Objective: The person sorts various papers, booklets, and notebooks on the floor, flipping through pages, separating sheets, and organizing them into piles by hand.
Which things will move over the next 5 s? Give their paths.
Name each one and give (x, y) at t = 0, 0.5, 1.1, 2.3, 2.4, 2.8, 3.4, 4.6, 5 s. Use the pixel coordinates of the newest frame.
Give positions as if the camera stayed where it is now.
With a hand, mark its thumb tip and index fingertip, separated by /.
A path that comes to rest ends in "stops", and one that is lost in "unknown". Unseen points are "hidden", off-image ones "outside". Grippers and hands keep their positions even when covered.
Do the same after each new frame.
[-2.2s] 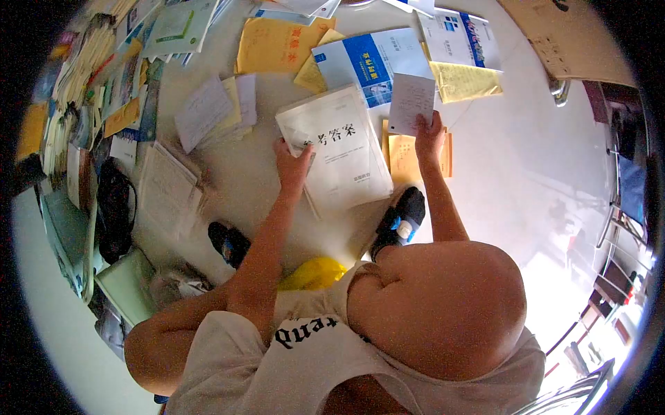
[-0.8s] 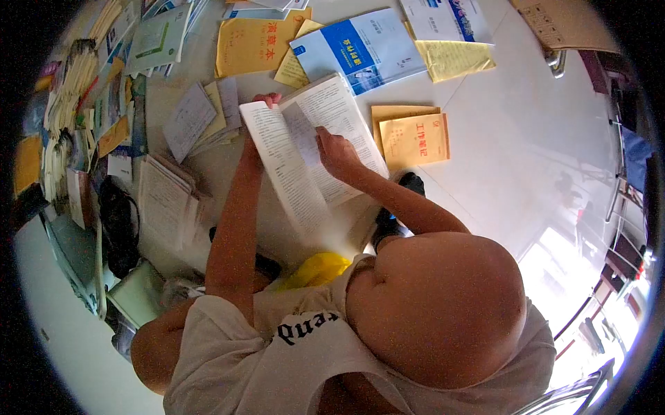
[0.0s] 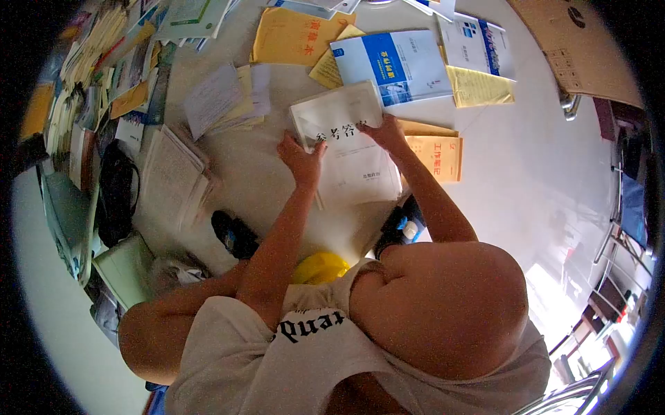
stack of white answer booklets: (346, 147) (347, 148) (324, 128) (312, 169) (313, 176) stops
folded printed test paper: hidden hidden hidden hidden hidden hidden hidden (357, 7) (376, 38)
left hand: (322, 146)/(285, 131) (313, 142)/(288, 127) (298, 142)/(287, 126) (286, 188)/(275, 174) (282, 171)/(271, 147) (324, 139)/(325, 110) (318, 136)/(320, 110) (318, 132)/(320, 106) (317, 133)/(316, 107)
right hand: (355, 127)/(371, 114) (366, 138)/(370, 119) (352, 140)/(352, 120) (345, 169)/(348, 162) (372, 159)/(377, 156) (385, 15)/outside outside outside (373, 30)/(362, 24)

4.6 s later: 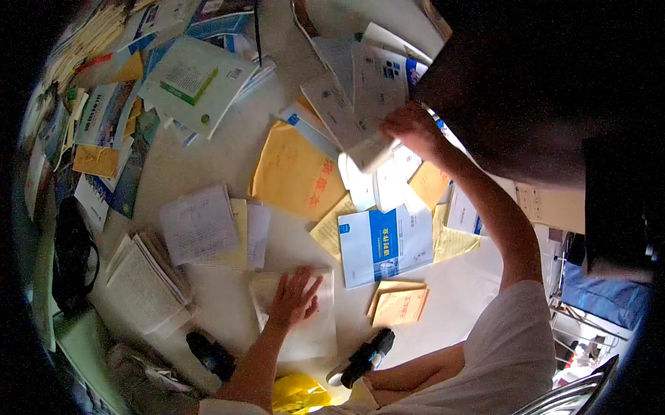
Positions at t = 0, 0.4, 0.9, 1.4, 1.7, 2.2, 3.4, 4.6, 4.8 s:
folded printed test paper: (374, 148) (399, 241) (334, 303) (302, 308) (302, 319) (296, 318) stops
white answer booklet: hidden hidden hidden hidden hidden hidden (405, 46) (398, 282) (394, 263)
left hand: (313, 299)/(319, 277) (312, 301)/(317, 282) (300, 314)/(305, 302) (271, 303)/(266, 294) (283, 311)/(275, 291) (329, 297)/(335, 275) (325, 299)/(331, 278) (346, 269)/(342, 255) (370, 275)/(366, 259)
right hand: (395, 134)/(389, 128) (414, 280)/(409, 279) (307, 342)/(310, 339) (275, 350)/(270, 346) (298, 339)/(289, 336) (406, 126)/(399, 116) (394, 68)/(397, 60) (400, 317)/(407, 300) (410, 279)/(421, 268)

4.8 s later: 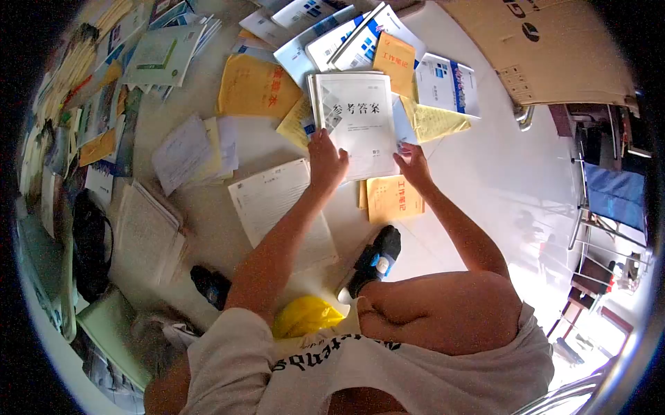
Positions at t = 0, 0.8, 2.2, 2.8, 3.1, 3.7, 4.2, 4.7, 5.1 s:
white answer booklet: (355, 124) (392, 138) (280, 220) (280, 220) (280, 220) (280, 220) hidden hidden hidden
bundle of printed exam sheets: hidden (341, 120) (349, 128) (356, 119) (377, 121) (362, 154) (271, 229) stops
white workbook with purple band and barcode: (369, 44) (369, 44) (369, 44) (369, 44) (369, 44) (369, 44) (369, 44) (385, 26) (395, 29)
left hand: (338, 146)/(326, 127) (373, 158)/(372, 142) (247, 237)/(242, 224) (350, 158)/(342, 139) (340, 154)/(333, 137) (331, 166)/(326, 156) (253, 240)/(250, 235) stops
right hand: (393, 156)/(403, 143) (410, 144)/(404, 143) (364, 165)/(364, 157) (385, 138)/(390, 136) (404, 137)/(407, 134) (384, 158)/(385, 146) (352, 177)/(349, 173) (331, 48)/(349, 36) (356, 40)/(377, 39)

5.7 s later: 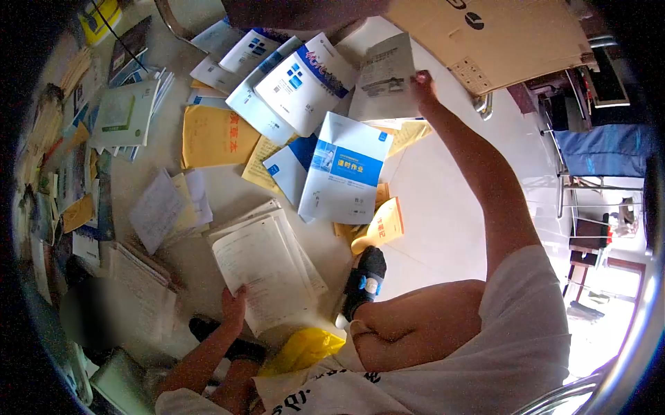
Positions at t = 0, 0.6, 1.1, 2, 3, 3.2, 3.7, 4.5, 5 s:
stack of white answer booklets: (308, 265) (288, 272) (273, 277) (268, 269) (268, 262) (259, 252) (271, 237) (249, 236) (258, 273)
thin white answer booklet: (383, 80) (285, 222) (260, 261) (266, 264) (267, 263) (259, 265) hidden hidden (258, 273)
white workbook with purple band and barcode: (366, 80) (390, 108) stops
left hand: (244, 288)/(237, 282) (239, 284)/(228, 285) (242, 284)/(242, 279) (252, 279)/(232, 280) (244, 286)/(232, 264) (232, 299)/(221, 270) (241, 273)/(219, 250) (232, 262)/(222, 248) (238, 281)/(233, 270)
right hand: (409, 78)/(415, 76) (302, 269)/(292, 245) (263, 242)/(261, 235) (282, 266)/(296, 249) (284, 251)/(293, 240) (281, 254)/(279, 222) (290, 253)/(291, 235) (275, 260)/(275, 233) (272, 271)/(270, 250)

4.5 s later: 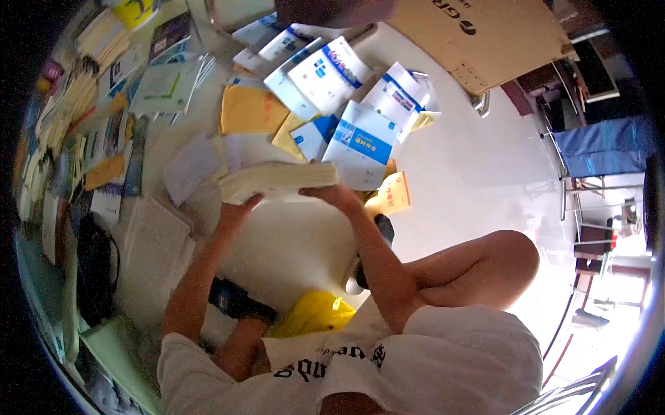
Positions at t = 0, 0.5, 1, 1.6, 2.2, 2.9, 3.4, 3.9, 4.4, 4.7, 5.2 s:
stack of white answer booklets: (279, 182) (277, 224) (272, 237) stops
pale blue workbook with dark blue band: (315, 137) (315, 137) (315, 137) (330, 135) (337, 139) (350, 154) (372, 138) (363, 148) (375, 136) (372, 135) (380, 125)
light blue math workbook: (361, 146) (361, 146) (361, 146) (359, 131) (428, 151) stops
light blue Chinese workbook: (288, 88) (288, 88) (288, 88) (288, 88) (288, 88) (288, 88) (288, 88) (288, 88) (288, 88) (292, 92) (296, 63)
left hand: (261, 199)/(254, 188) (262, 222)/(257, 218) (247, 235)/(238, 228) (312, 135)/(305, 116) (307, 135)/(304, 125) (319, 97)/(321, 89) (368, 107)/(376, 98) (324, 157)/(310, 145) (296, 93)/(286, 83) (285, 76)/(274, 72) (251, 59)/(252, 64)
right hand: (301, 195)/(303, 174) (294, 215)/(293, 200) (335, 119)/(332, 108) (368, 117)/(360, 118) (419, 145)/(415, 144) (372, 140)/(350, 140) (393, 148)/(375, 153) (382, 162)/(379, 157) (384, 171)/(385, 168) (386, 166)/(381, 174) (397, 147)/(395, 152)

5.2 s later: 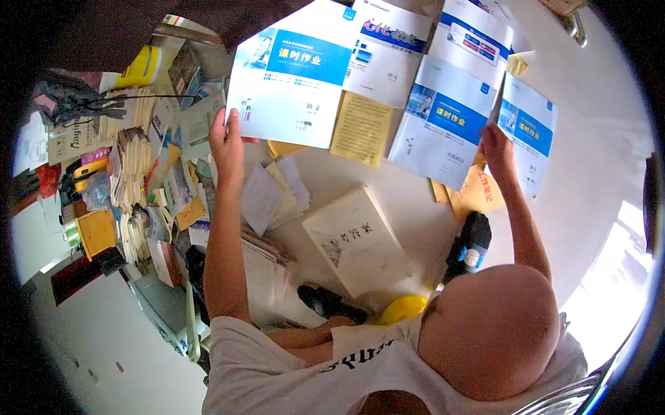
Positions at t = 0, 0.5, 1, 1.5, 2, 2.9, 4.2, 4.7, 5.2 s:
pale blue workbook with dark blue band: (445, 121) (429, 120) stops
light blue Chinese workbook: (293, 75) (421, 126) (493, 130) (472, 118) (370, 131) (506, 126) (460, 134) stops
white Chinese workbook with purple band: (390, 54) (390, 54) (381, 49) (354, 97) (325, 107) (364, 128) (335, 117) stops
left hand: (232, 110)/(242, 108) (368, 157)/(373, 153) (348, 68)/(332, 56) (311, 130)/(304, 118) (323, 154)/(324, 145) (340, 157)/(332, 128) (311, 165)/(307, 156) (312, 168)/(308, 160) (314, 169)/(311, 163)
right hand: (484, 129)/(482, 134) (448, 150)/(445, 136) (512, 159)/(510, 150) (500, 137)/(497, 127) (393, 147)/(394, 136) (526, 150)/(526, 142) (380, 113)/(375, 111) (383, 98)/(390, 70) (365, 99)/(382, 78)

